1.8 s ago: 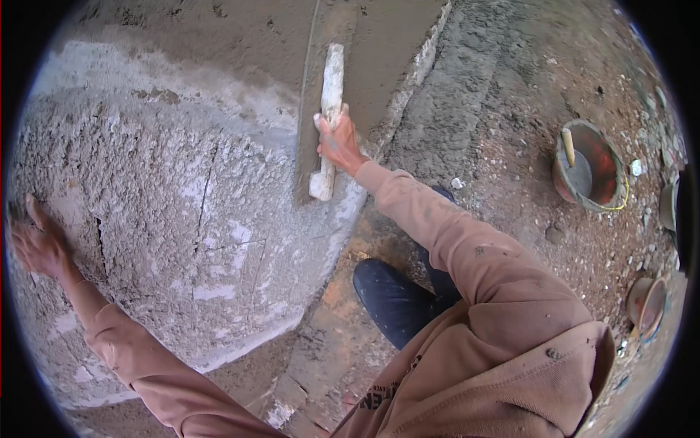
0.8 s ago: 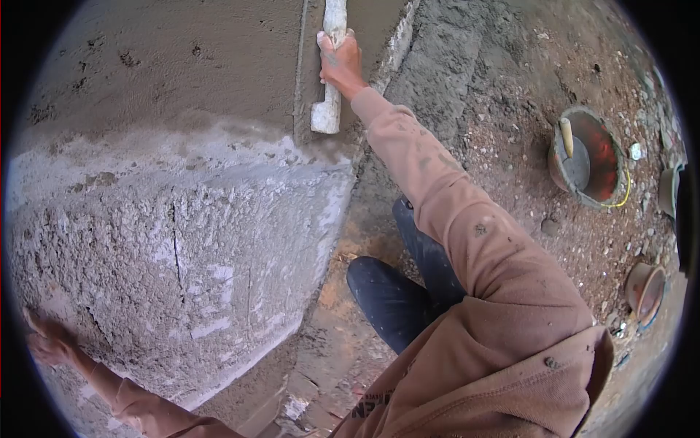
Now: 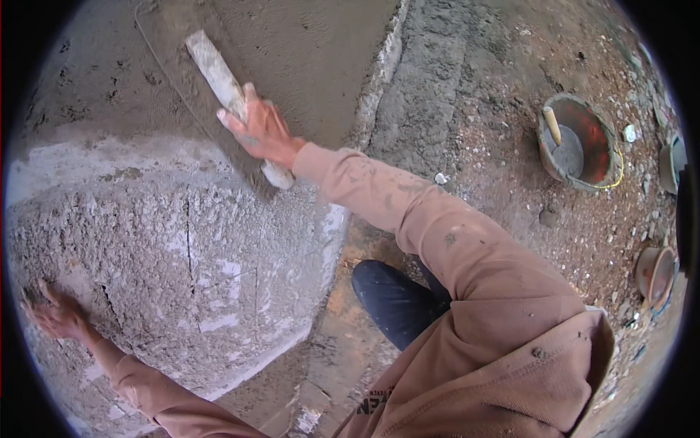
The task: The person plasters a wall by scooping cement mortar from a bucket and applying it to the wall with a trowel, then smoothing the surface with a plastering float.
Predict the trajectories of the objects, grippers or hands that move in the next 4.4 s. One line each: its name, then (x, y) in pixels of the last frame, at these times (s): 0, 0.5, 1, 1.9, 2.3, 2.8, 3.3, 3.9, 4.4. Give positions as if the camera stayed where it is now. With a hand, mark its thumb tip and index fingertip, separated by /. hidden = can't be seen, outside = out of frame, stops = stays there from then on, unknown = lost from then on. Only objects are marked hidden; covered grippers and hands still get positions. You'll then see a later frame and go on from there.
long plastering float with white handle: (213, 93) (336, 76) (201, 124) (346, 254) stops
steel trowel with wooden handle: (557, 140) (557, 140) (557, 140) (557, 140) (557, 140) (557, 140) (580, 156) (653, 209) hidden
right hand: (226, 116)/(249, 93) (330, 62)/(335, 71) (237, 179)/(250, 148) (432, 249)/(432, 244) (644, 266)/(641, 262) (570, 98)/(555, 93) (597, 148)/(591, 145) unknown

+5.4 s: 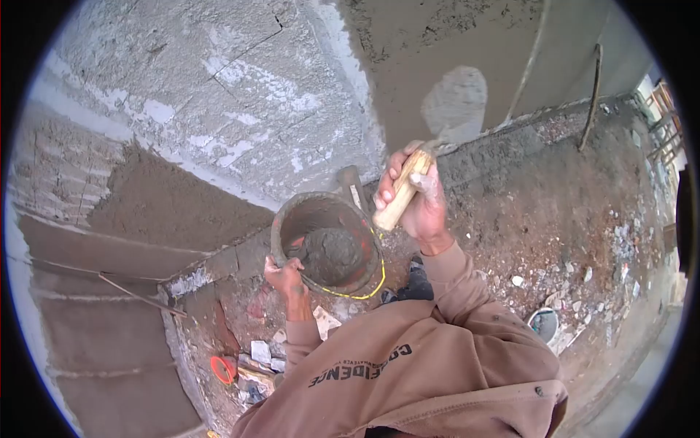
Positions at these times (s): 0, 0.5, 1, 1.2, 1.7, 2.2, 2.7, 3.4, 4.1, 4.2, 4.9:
red mortar bucket with yellow handle: (325, 243) (311, 244) (293, 255) (283, 264) (286, 262) (285, 247) (291, 261) (288, 265) (285, 255) (282, 261) (287, 271)
steel trowel with wooden handle: (429, 150) (423, 79) (341, 263) (318, 279) (336, 163) outside (331, 269) (376, 105) (302, 163) (319, 229) (321, 182)
left hand: (294, 262)/(283, 255) (278, 269)/(263, 259) (273, 273)/(264, 255) (264, 277)/(255, 257) (259, 269)/(252, 260) (256, 267)/(249, 259) (274, 275)/(265, 255) (261, 274)/(253, 267) stops
right hand: (417, 175)/(410, 152) (390, 74)/(404, 66) (336, 269)/(336, 272) (322, 284)/(315, 287) (298, 206)/(304, 179) (378, 6)/outside (327, 279)/(326, 282) (323, 128)/(337, 114) (300, 193)/(300, 179) (315, 248)/(316, 244) (309, 225)/(299, 209)

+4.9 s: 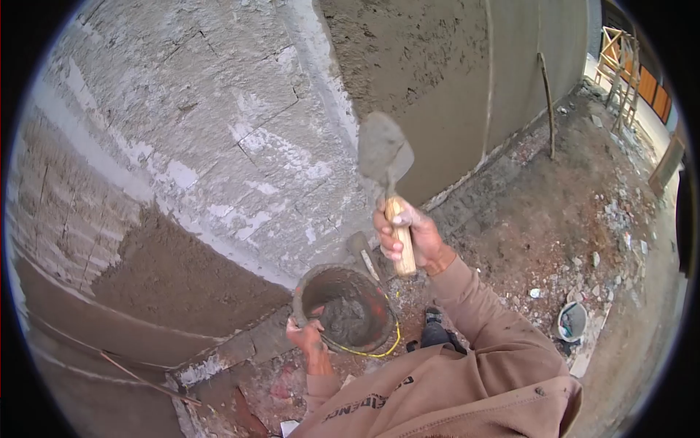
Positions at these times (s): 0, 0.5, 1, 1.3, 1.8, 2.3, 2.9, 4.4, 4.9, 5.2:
red mortar bucket with yellow handle: (343, 310) (335, 288) (354, 301) (351, 318) (336, 316) (340, 305) (342, 314) (350, 330) (343, 311) (335, 300)
steel trowel with wooden handle: (390, 194) (434, 47) (386, 303) (376, 320) (454, 31) (391, 253) (367, 250) (373, 328) (471, 88) (387, 132)
left hand: (314, 321)/(305, 312) (307, 309)/(298, 305) (335, 320)/(323, 309) (327, 336)/(317, 324) (306, 335)/(297, 327) (315, 323)/(306, 316) (312, 333)/(303, 330) (323, 346)/(314, 331) (313, 328)/(304, 320) (309, 320)/(299, 316)
right hand: (399, 217)/(385, 210) (412, 50)/(422, 46) (385, 307)/(387, 312) (393, 318)/(384, 325) (418, 39)/(431, 35) (400, 266)/(403, 266) (386, 256)/(372, 262) (390, 330)/(383, 336) (438, 93)/(447, 90) (392, 152)/(394, 144)

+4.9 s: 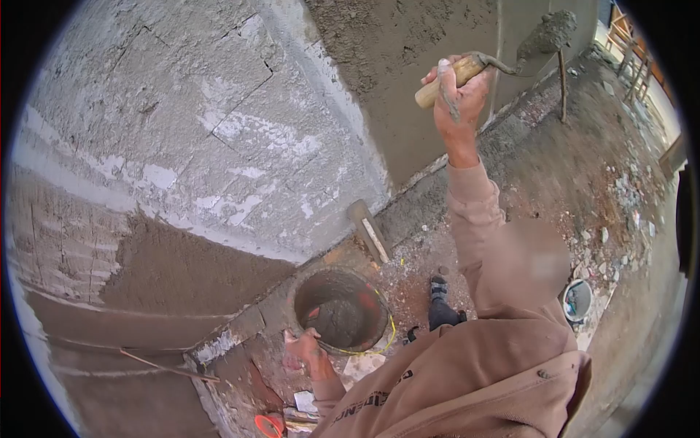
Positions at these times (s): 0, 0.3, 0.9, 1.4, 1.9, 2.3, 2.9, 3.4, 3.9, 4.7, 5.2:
red mortar bucket with yellow handle: (338, 310) (330, 299) (343, 316) (345, 307) (346, 302) (361, 300) (380, 294) (348, 295) (348, 306) (353, 302) (330, 291)
steel trowel with wooden handle: (488, 60) (379, 103) (364, 338) (429, 215) (395, 131) (397, 289) (416, 294) (490, 102) (375, 272) (433, 246) (494, 46)
left hand: (308, 329)/(298, 322) (303, 321)/(293, 319) (330, 335)/(315, 320) (318, 328)/(305, 321) (317, 324)/(310, 321) (341, 324)/(329, 311) (351, 315)/(339, 312) (322, 319)/(300, 316) (323, 327)/(309, 318) (321, 327)/(307, 318) (304, 316)/(284, 312)
right hand: (442, 66)/(455, 60) (387, 126)/(389, 116) (375, 337)/(372, 344) (417, 244)/(414, 228) (394, 147)/(399, 139) (408, 302)/(407, 299) (432, 302)/(424, 306) (461, 101)/(469, 98) (385, 285)/(388, 284) (446, 272)/(434, 268) (467, 42)/(477, 44)

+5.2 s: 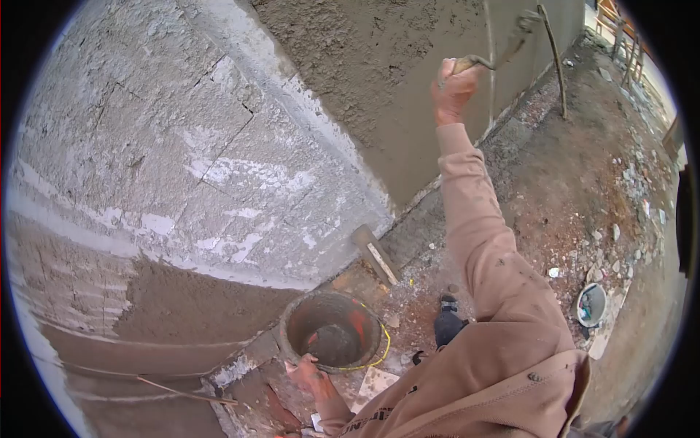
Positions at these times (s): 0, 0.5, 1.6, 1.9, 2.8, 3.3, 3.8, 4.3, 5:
red mortar bucket with yellow handle: (330, 331) (355, 343) (316, 321) (318, 316) (317, 297) (330, 273) (313, 303) (330, 289) (306, 302)
steel trowel with wooden handle: (481, 60) (375, 330) outside (375, 113) (396, 39) (356, 235) (344, 320) (351, 273) (387, 107)
left hand: (305, 356)/(287, 351) (339, 365)/(327, 359) (295, 354)/(279, 352) (297, 352)/(282, 353) (285, 331)/(280, 329) (305, 301)/(297, 296) (312, 333)/(297, 312) (297, 308)/(286, 303) (270, 329)/(263, 331)
right hand: (450, 60)/(461, 61) (380, 346)/(384, 343) outside (384, 127)/(383, 105) (387, 50)/(393, 52) (369, 251)/(366, 248) (342, 322)/(344, 329) (364, 285)/(359, 288) (378, 125)/(387, 117)

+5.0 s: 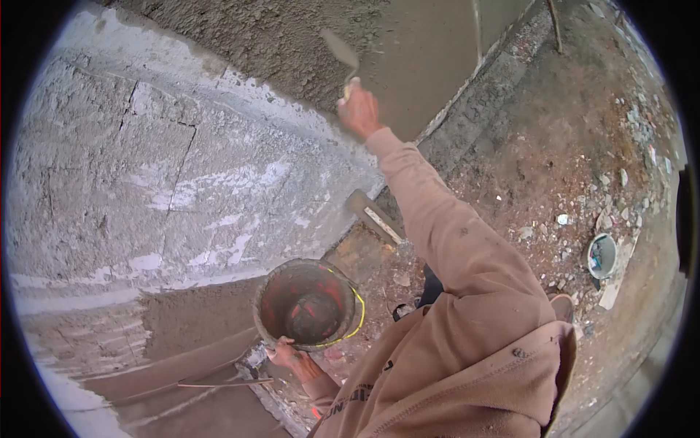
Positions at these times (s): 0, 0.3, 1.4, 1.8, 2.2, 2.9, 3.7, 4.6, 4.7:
red mortar bucket with yellow handle: (306, 304) (314, 308) (346, 272) (329, 303) (333, 326) (337, 345) (427, 240) (326, 328) (325, 338)
steel trowel with wooden handle: (351, 76) (300, 264) (383, 271) (541, 33) (342, 257) (353, 324) (423, 278) (526, 23) (442, 16)
left hand: (278, 340)/(272, 343) (287, 342)/(280, 341) (308, 311)/(289, 299) (297, 344)/(288, 341) (308, 361)/(298, 356) (318, 363)/(304, 349) (405, 255)/(400, 237) (298, 362)/(290, 358) (301, 373)/(291, 369)
right hand: (343, 100)/(353, 87) (324, 282)/(321, 271) (401, 289)/(390, 290) (492, 23)/(502, 21) (362, 269)/(359, 257) (369, 331)/(362, 318) (427, 275)/(428, 284) (493, 9)/(503, 14) (412, 27)/(427, 24)

